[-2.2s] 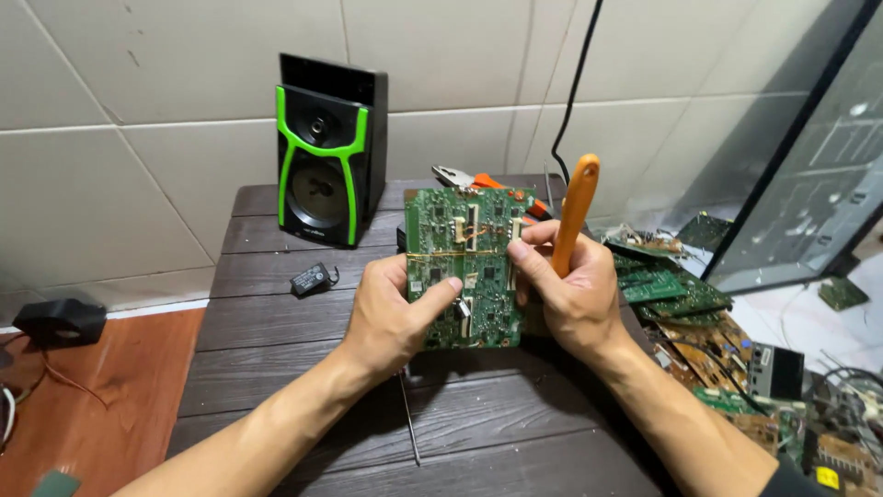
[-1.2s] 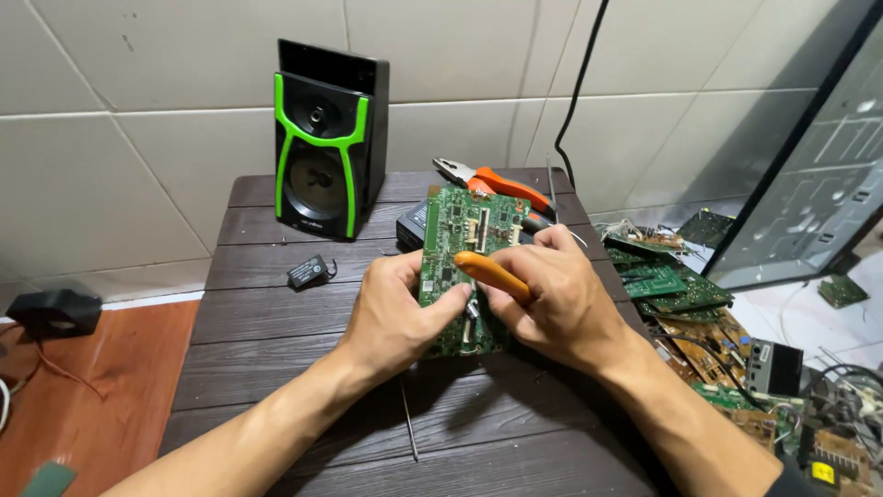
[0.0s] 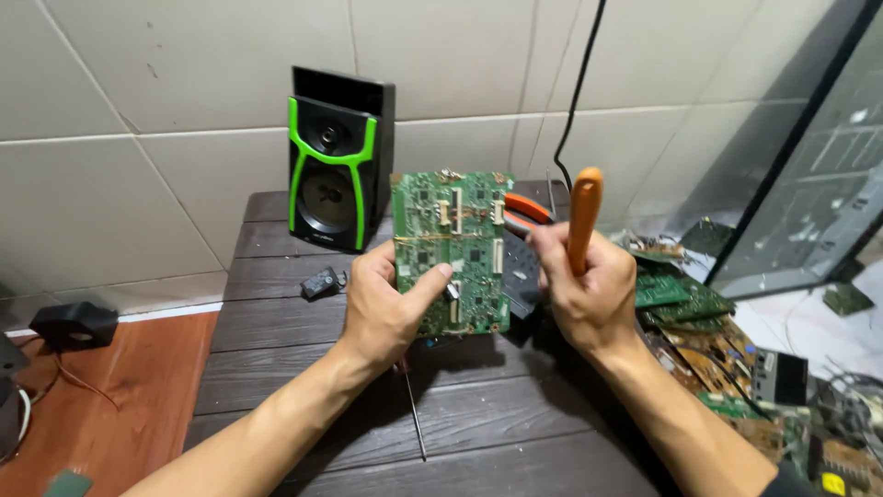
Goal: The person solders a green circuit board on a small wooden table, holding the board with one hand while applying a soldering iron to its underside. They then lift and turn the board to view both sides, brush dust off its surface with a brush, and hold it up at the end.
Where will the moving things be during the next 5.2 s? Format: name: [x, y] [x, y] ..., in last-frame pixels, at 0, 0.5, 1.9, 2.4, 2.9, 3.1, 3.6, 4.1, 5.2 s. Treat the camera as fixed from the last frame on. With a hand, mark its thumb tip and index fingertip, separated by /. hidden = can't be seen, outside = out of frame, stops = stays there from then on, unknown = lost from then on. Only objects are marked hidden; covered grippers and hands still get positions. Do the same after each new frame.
green circuit board: [451, 254] [468, 260] [506, 258] [505, 249] [492, 271] [492, 276] [485, 258] [477, 256] [474, 244]
orange-handled paintbrush: [578, 253] [567, 256] [593, 264] [592, 262] [579, 269] [580, 268] [584, 264] [574, 262] [582, 259]
left hand: [454, 271]/[446, 277] [470, 280]/[462, 267] unknown
right hand: [543, 241]/[532, 253] [514, 259]/[511, 271] [546, 261]/[545, 277] [546, 251]/[545, 270] [553, 251]/[531, 262] [565, 252]/[547, 256] [536, 253]/[537, 262] [526, 258]/[525, 265] [526, 264]/[523, 273]

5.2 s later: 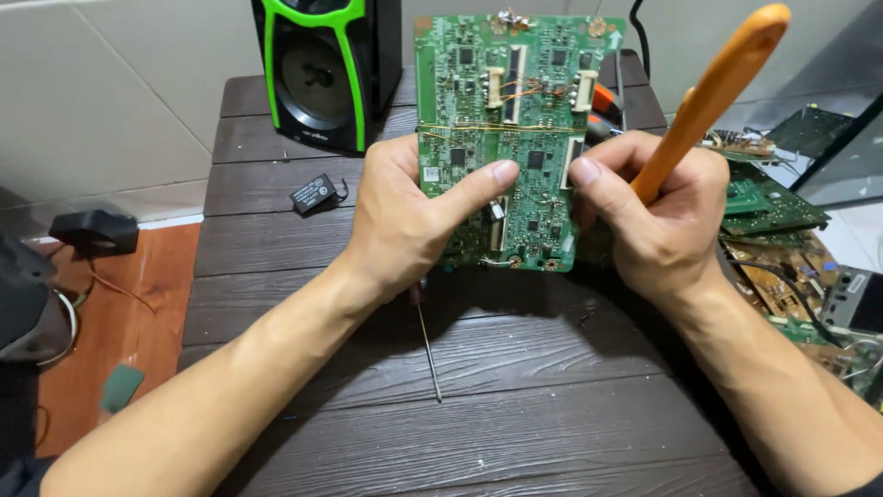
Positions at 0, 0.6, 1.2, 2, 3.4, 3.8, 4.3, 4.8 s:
green circuit board: [508, 142] [453, 107] [448, 112] [522, 213] [533, 180] [529, 183] [525, 186] [528, 174]
orange-handled paintbrush: [665, 163] [804, 86] [578, 192] [559, 299] stops
left hand: [505, 176]/[498, 175] [457, 129]/[455, 142] [467, 131]/[451, 162] [506, 197]/[509, 123] [521, 196]/[500, 203] [513, 170]/[498, 180] [509, 173]/[496, 180] [496, 167]/[490, 158]
right hand: [581, 171]/[574, 184] [741, 87]/[779, 37] [563, 176]/[538, 165] [572, 217]/[555, 189] [570, 186]/[562, 187] [566, 186]/[555, 191] [565, 189]/[556, 192] [571, 176]/[565, 177]

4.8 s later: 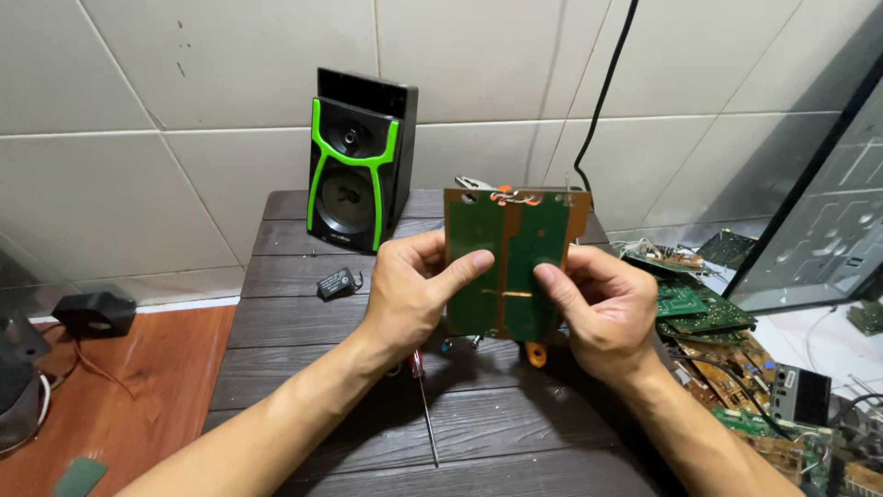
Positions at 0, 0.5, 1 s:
green circuit board: [510, 265] [648, 205] [641, 212]
left hand: [490, 259]/[485, 253] [461, 301]/[458, 229] [499, 325]/[544, 299]
right hand: [539, 267]/[535, 268] [681, 221]/[672, 226] [670, 226]/[662, 225]

